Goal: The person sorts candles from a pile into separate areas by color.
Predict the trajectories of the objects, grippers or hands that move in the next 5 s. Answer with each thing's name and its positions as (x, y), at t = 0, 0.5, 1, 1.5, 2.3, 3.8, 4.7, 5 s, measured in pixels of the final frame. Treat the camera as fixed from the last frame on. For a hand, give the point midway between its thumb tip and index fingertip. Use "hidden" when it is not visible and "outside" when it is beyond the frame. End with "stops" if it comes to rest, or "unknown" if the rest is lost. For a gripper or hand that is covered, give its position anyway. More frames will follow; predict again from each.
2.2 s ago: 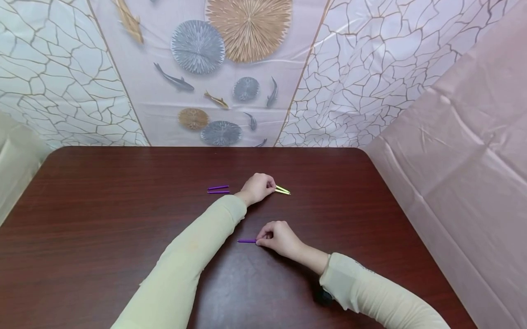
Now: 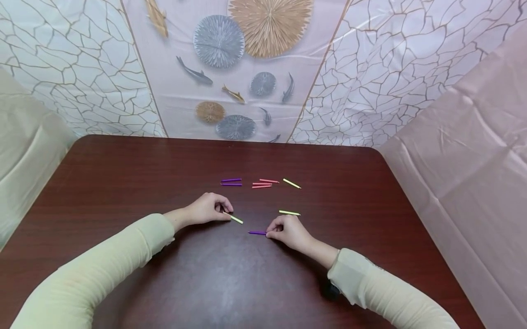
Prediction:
yellow candle: (234, 218) (233, 221) (232, 221) (223, 224) (221, 223) (224, 223) (241, 206) (264, 191)
purple candle: (258, 233) (258, 233) (258, 230) (240, 190) (231, 186) stops
left hand: (237, 215) (235, 218) (232, 220) (225, 223) (224, 222) (224, 222) (240, 206) (263, 190)
right hand: (272, 234) (272, 234) (272, 228) (255, 192) (244, 186) (269, 218) (275, 228) (279, 231)

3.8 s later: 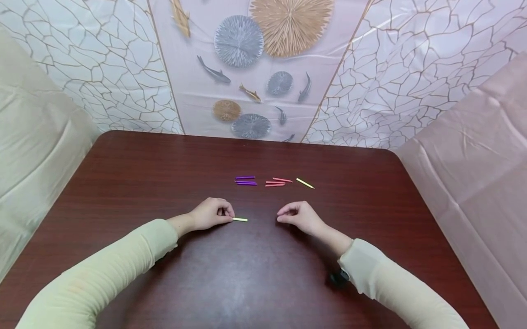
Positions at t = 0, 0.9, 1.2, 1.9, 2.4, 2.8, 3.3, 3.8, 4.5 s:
yellow candle: (239, 219) (254, 204) (278, 190) (308, 183) (309, 186) stops
left hand: (238, 218) (254, 204) (277, 189) (306, 182) (309, 187) (308, 188) (306, 181) (277, 188) (260, 195)
right hand: (282, 217) (288, 227) (292, 230) (296, 236) (298, 237) (298, 236) (307, 223) (314, 209) (313, 212)

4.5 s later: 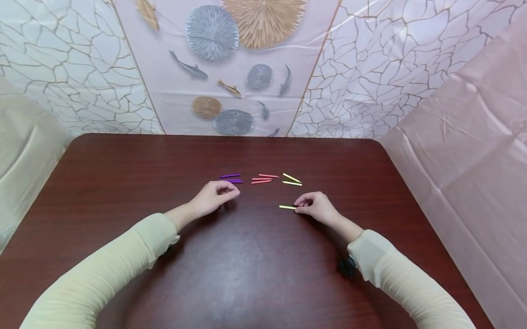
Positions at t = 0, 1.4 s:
yellow candle: (289, 207) (295, 186)
right hand: (300, 207) (306, 186)

